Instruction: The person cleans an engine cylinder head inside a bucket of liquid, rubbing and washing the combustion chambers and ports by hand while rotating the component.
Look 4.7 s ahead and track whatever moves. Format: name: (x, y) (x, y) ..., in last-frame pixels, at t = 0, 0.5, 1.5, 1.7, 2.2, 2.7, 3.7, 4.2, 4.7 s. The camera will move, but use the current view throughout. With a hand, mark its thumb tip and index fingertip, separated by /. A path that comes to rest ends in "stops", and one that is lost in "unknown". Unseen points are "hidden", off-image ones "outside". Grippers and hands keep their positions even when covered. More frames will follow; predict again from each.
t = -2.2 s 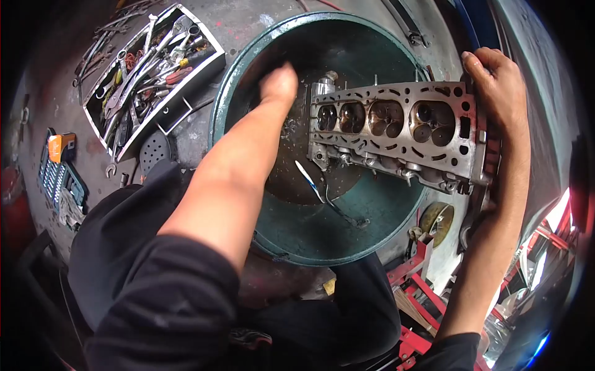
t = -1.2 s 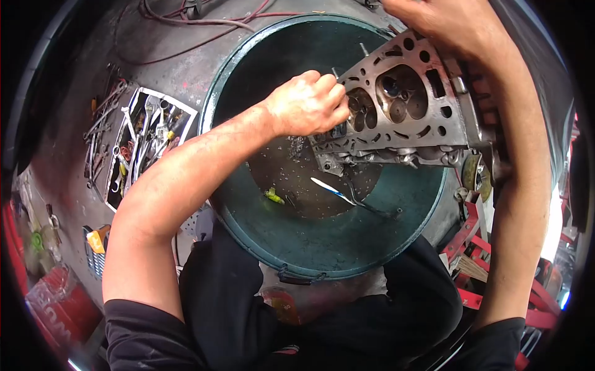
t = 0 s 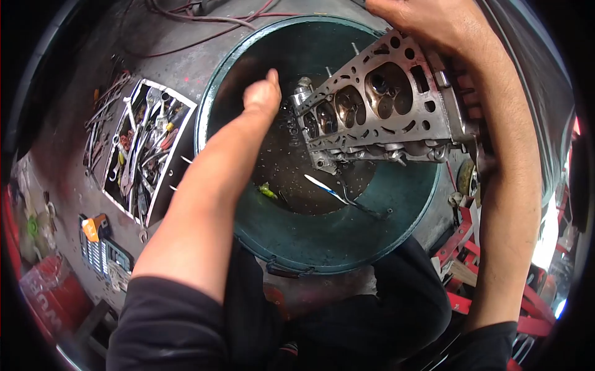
metal engine cylinder head: (381, 109) (376, 110) (366, 104) (363, 105) (325, 114) (317, 117) (309, 119) (306, 120) (303, 122)
left hand: (279, 85)/(270, 88) (278, 135)/(276, 131) (329, 128)/(309, 121) (326, 119)/(316, 110) (312, 113)/(306, 121) (308, 106)/(306, 118) (308, 115)/(302, 126) (307, 110)/(300, 113) (307, 113)/(307, 123)
right hand: (387, 2)/(401, 9) (391, 1)/(402, 4) outside outside (285, 13)/(329, 13) (271, 21)/(309, 2) (260, 15)/(306, 13) (261, 17)/(306, 24) (259, 20)/(306, 26)

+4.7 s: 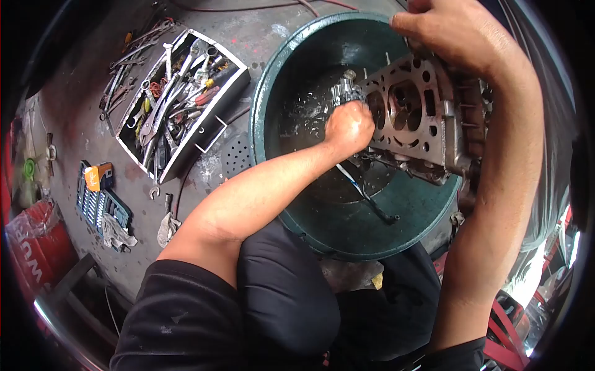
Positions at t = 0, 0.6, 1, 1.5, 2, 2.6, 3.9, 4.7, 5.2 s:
metal engine cylinder head: (411, 117) (408, 115) (409, 111) (404, 113) (402, 112) (400, 115) (442, 115) (459, 118) (465, 120)
left hand: (366, 105)/(360, 115) (364, 106)/(359, 115) (365, 105)/(360, 114) (367, 104)/(362, 115) (341, 78)/(333, 88) (376, 118)/(373, 112) (319, 110)/(315, 106) (396, 108)/(400, 102) (398, 106)/(404, 102)
right hand: (412, 25)/(432, 45) (406, 23)/(431, 36) (399, 25)/(417, 29) (400, 22)/(418, 24) (403, 23)/(417, 27) (401, 24)/(419, 29) (472, 45)/(482, 58) (484, 49)/(489, 60) (489, 53)/(491, 62)

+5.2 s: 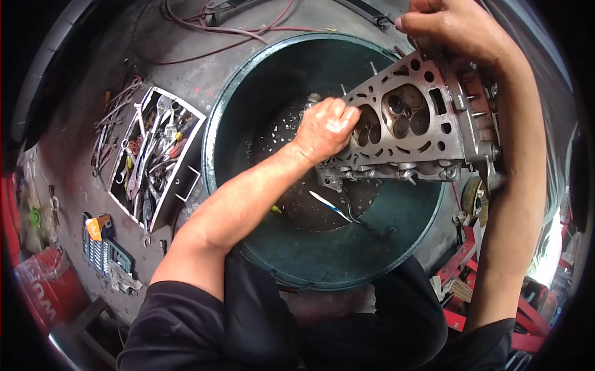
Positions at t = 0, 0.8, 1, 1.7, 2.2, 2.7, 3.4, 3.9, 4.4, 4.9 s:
metal engine cylinder head: (404, 121) (427, 132) (437, 137) (430, 139) (417, 129) (389, 122) (385, 123) (380, 125) stops
left hand: (348, 123)/(350, 117) (342, 123)/(345, 120) (343, 117)/(347, 117) (347, 115)/(349, 115) (274, 129)/(270, 128) (344, 119)/(335, 119) (355, 118)/(347, 117) (353, 115)/(343, 111) (357, 132)/(354, 125) (353, 140)/(358, 135)
right hand: (409, 23)/(421, 35) (421, 27)/(435, 46) (420, 37)/(431, 56) (417, 33)/(422, 52) (413, 23)/(423, 43) (388, 19)/(409, 30) (392, 21)/(418, 33) (390, 19)/(416, 31) (392, 19)/(420, 31) (392, 20)/(414, 33)

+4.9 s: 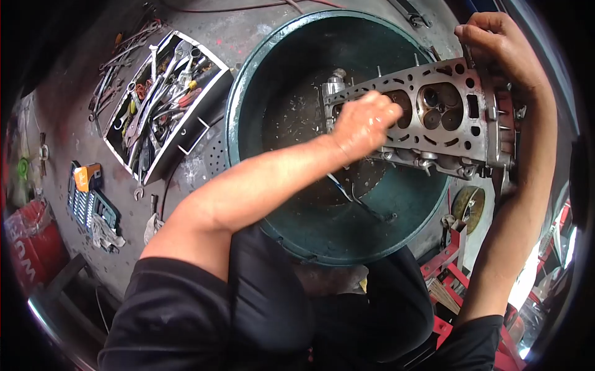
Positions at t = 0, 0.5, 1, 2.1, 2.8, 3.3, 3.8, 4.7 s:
metal engine cylinder head: (423, 117) (423, 115) (426, 115) (426, 116) (426, 114) (424, 116) (408, 115) (413, 116)
left hand: (386, 121)/(393, 118) (305, 119)/(299, 117) (381, 109)/(371, 111) (378, 93)/(368, 91) (354, 117)/(361, 95) (327, 96)/(321, 94) (403, 112)/(393, 119) (388, 118)/(383, 125)

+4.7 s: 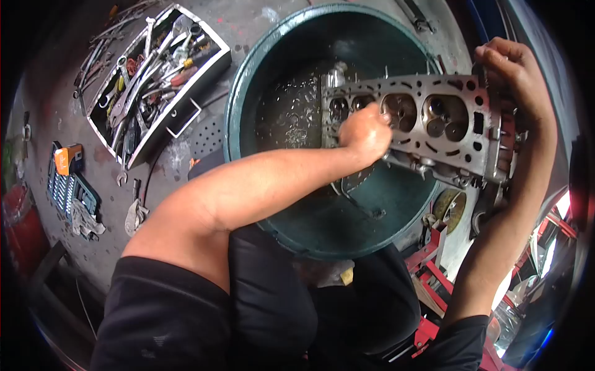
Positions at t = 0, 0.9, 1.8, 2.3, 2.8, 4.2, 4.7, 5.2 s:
metal engine cylinder head: (423, 124) (424, 125) (447, 137) (406, 102) (400, 93) (408, 136) (397, 131) (411, 122)
left hand: (393, 120)/(386, 125) (332, 83)/(325, 84) (380, 151)/(394, 127) (353, 148)/(365, 125) (344, 144)/(351, 122) (357, 149)/(368, 122) (354, 136)/(360, 124) (294, 75)/(293, 73)
right hand: (479, 49)/(489, 66) (480, 51)/(488, 69) (463, 48)/(465, 50) outside unknown

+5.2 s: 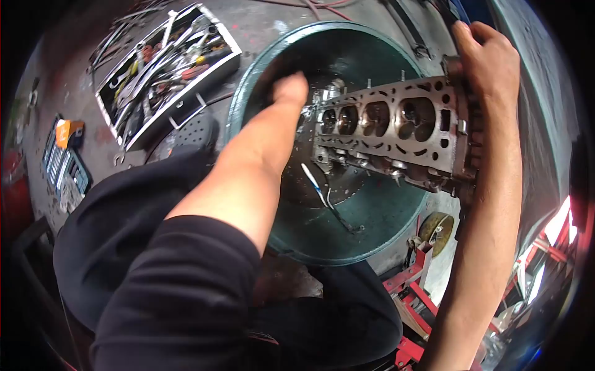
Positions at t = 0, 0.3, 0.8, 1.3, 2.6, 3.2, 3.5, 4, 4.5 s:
left hand: (297, 85)/(296, 84) (318, 126)/(315, 125) (375, 145)/(379, 126) (381, 142)/(382, 127) (381, 139)/(380, 138) (373, 143)/(375, 132) (378, 142)/(376, 134) (375, 146)/(374, 135) (379, 142)/(378, 139)
right hand: (459, 21)/(469, 31) (472, 31)/(481, 43) (479, 36)/(483, 43) (482, 40)/(483, 47) (481, 39)/(483, 46) (485, 42)/(486, 48) (486, 41)/(486, 48) (486, 42)/(486, 49) (487, 48)/(489, 56)

